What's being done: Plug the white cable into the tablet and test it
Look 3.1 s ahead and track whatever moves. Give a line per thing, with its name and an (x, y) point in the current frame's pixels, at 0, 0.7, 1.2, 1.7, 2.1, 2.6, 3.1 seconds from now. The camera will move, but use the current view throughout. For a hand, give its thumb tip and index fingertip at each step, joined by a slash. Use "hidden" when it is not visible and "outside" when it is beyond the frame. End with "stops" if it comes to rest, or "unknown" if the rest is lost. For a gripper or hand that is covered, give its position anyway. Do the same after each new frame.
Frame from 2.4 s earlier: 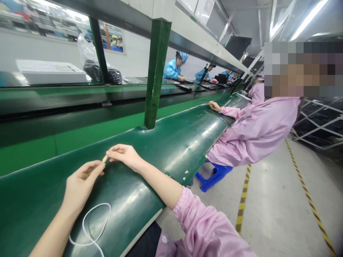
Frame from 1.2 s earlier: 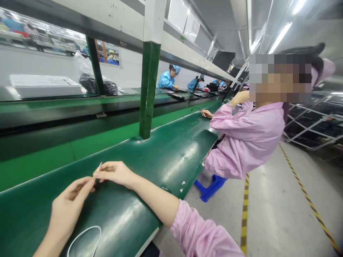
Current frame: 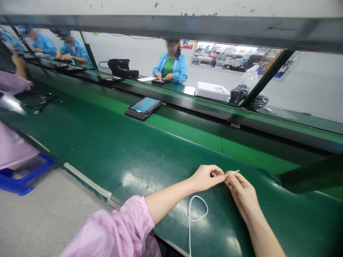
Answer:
white cable with yellow plug: (195, 197) (188, 190) (193, 188) (196, 186) (194, 187) (231, 235) (226, 254)
tablet with black foam base: (144, 108) (144, 108) (162, 106) (163, 107) (174, 114) (191, 182) (191, 204)
left hand: (225, 178)/(225, 178) (162, 117)/(159, 116) (160, 101)/(161, 103) (160, 112)/(158, 110) (165, 126)/(164, 118) (179, 217)/(171, 193) outside
right hand: (229, 173)/(226, 174) (239, 171)/(233, 173) (241, 170)/(234, 172) (244, 169)/(237, 171) (244, 169)/(238, 171) (307, 192)/(297, 190) (221, 163)/(215, 163)

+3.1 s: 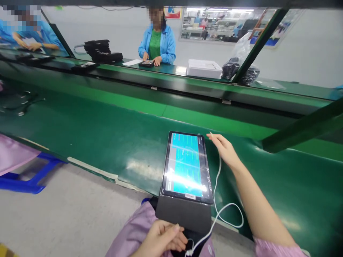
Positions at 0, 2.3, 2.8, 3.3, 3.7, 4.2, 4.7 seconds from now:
white cable with yellow plug: (215, 202) (211, 185) (210, 184) (209, 184) (209, 188) (215, 176) (213, 192)
tablet with black foam base: (186, 173) hidden hidden hidden (185, 174) (191, 170) (194, 174)
right hand: (211, 137)/(207, 138) (205, 133)/(207, 136) (201, 132)/(205, 135) (199, 133)/(204, 137) (199, 134)/(205, 138) (224, 198)/(210, 195) outside/(193, 247)

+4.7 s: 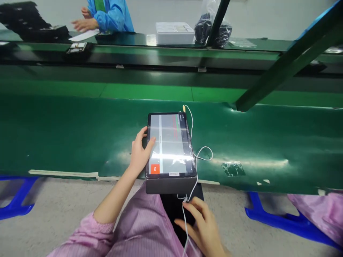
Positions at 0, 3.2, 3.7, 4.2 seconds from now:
white cable with yellow plug: (196, 158) hidden hidden (192, 151)
left hand: (153, 137)/(147, 128) (152, 133)/(144, 120) (156, 135)/(147, 120) (162, 138)/(147, 120)

